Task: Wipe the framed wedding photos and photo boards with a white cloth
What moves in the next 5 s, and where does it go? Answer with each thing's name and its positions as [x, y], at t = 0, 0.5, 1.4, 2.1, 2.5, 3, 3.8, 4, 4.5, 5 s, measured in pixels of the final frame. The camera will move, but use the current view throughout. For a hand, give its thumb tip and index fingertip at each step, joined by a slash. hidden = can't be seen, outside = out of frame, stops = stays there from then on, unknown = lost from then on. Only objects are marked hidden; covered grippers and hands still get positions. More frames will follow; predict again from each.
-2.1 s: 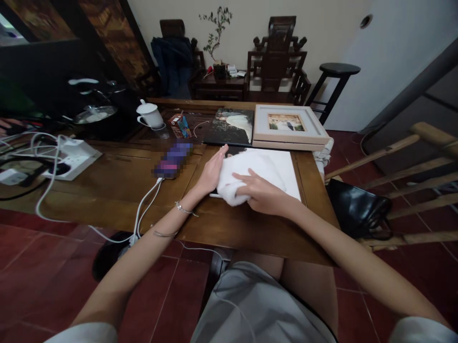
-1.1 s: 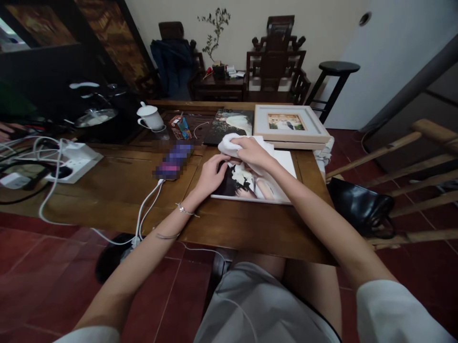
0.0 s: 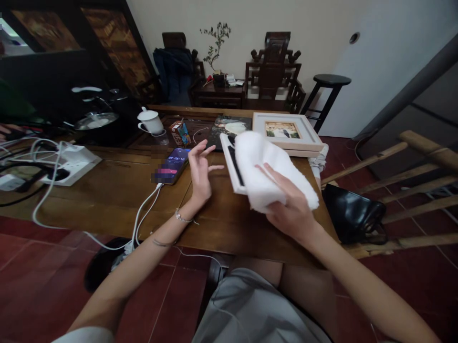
white fluffy cloth: [272, 172] [362, 166] [368, 163] [292, 186] [292, 186] [292, 187] [290, 186] [291, 187] [287, 168] [297, 207]
white wedding photo board with gold stand: [258, 170] [296, 147] [261, 174] [257, 181] [257, 183] [258, 185] [257, 184] stops
left hand: [207, 157]/[205, 145] [250, 198]/[255, 201] [225, 162]/[227, 165] [232, 168]/[228, 170] [233, 179]/[222, 171] [230, 180]/[221, 176] [236, 182]/[236, 169] stops
right hand: [259, 196]/[255, 183] [323, 158]/[343, 151] [336, 177]/[365, 178] [290, 207]/[277, 206] [288, 208]/[274, 204] [286, 207]/[273, 202] [284, 207]/[270, 201] [287, 211]/[273, 207] [281, 184]/[269, 178] [296, 236]/[277, 230]

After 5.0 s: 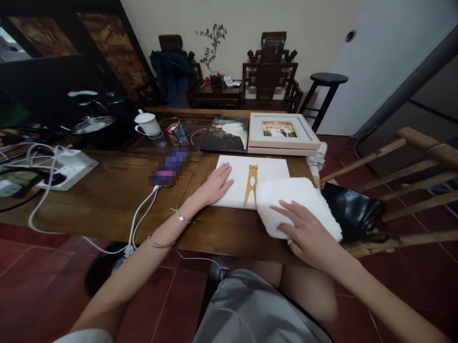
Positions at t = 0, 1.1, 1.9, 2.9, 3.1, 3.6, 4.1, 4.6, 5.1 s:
white fluffy cloth: [295, 207] [297, 208] [292, 192] [269, 169] [267, 191] [268, 185] [268, 185] [260, 184] [254, 179]
right hand: [294, 236]/[275, 230] [297, 238]/[275, 232] [286, 217]/[269, 209] [258, 183]/[244, 176] [253, 204]/[239, 200] [258, 201]/[241, 195] [259, 202]/[244, 202] [253, 202]/[236, 199] [246, 198]/[233, 195]

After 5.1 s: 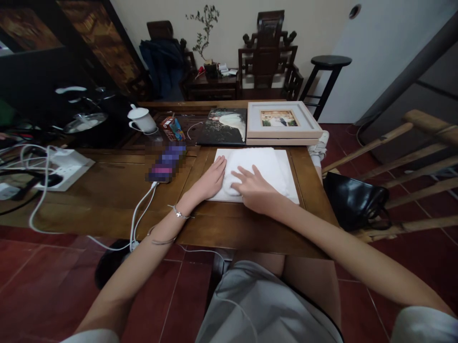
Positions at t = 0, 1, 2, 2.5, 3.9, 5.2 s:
white fluffy cloth: [254, 171] [253, 169] [246, 162] [257, 180] [295, 172] [303, 199]
left hand: [224, 173]/[229, 160] [224, 174]/[229, 160] [218, 156]/[222, 150] [227, 163]/[229, 156] [228, 174]/[232, 165] [229, 174]/[233, 165]
right hand: [246, 191]/[233, 189] [244, 187]/[232, 184] [235, 179]/[225, 177] [254, 194]/[244, 201] [294, 187]/[283, 190] [303, 225]/[289, 225]

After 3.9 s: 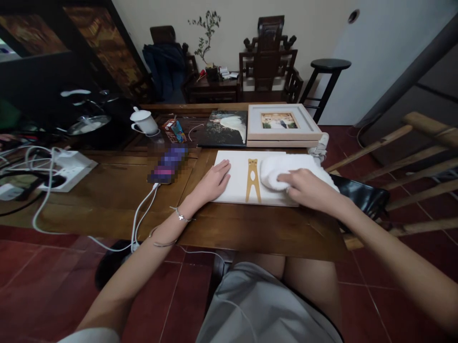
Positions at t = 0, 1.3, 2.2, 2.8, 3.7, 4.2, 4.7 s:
white fluffy cloth: [295, 173] [302, 200] [285, 156] [298, 196] [297, 192] [291, 173] [286, 157]
right hand: [294, 188]/[283, 191] [303, 226]/[288, 227] [280, 166]/[274, 168] [303, 221]/[289, 223] [296, 218]/[280, 213] [289, 188]/[281, 189] [281, 167]/[276, 169]

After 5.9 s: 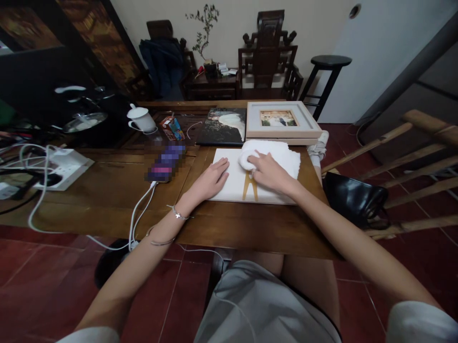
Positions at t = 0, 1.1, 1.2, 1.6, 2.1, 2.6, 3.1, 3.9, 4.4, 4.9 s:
white fluffy cloth: [270, 158] [264, 158] [263, 158] [265, 191] [263, 175] [258, 165] [263, 190] [259, 178] [258, 173] [248, 162]
left hand: [229, 174]/[232, 164] [228, 174]/[232, 164] [229, 174]/[232, 164] [226, 172]/[232, 164] [226, 173]/[228, 162] [226, 173]/[228, 162] [227, 171]/[229, 161] [227, 171]/[230, 161] [226, 172]/[230, 161] [222, 161]/[227, 154]
right hand: [257, 170]/[248, 170] [250, 172]/[241, 168] [250, 172]/[241, 168] [253, 217]/[239, 211] [250, 189]/[240, 186] [250, 184]/[240, 180] [254, 213]/[242, 210] [249, 197]/[236, 193] [248, 188]/[238, 184] [239, 178]/[228, 176]

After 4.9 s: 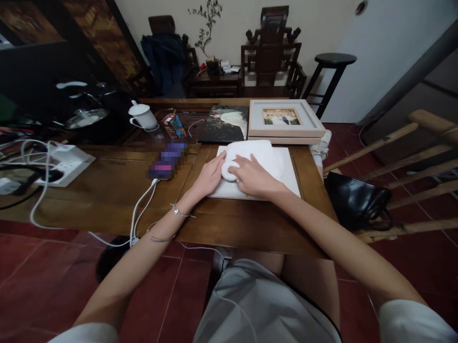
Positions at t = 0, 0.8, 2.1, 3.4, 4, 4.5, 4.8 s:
white fluffy cloth: [250, 160] [261, 156] [297, 177] [294, 168] [292, 169] [287, 150] [294, 172]
left hand: [224, 160]/[229, 152] [230, 172]/[234, 164] stops
right hand: [240, 177]/[229, 175] [245, 165]/[239, 165] [296, 193]/[290, 196] [292, 184]/[288, 184] [291, 180]/[291, 181] [283, 152]/[278, 152] [294, 185]/[292, 186]

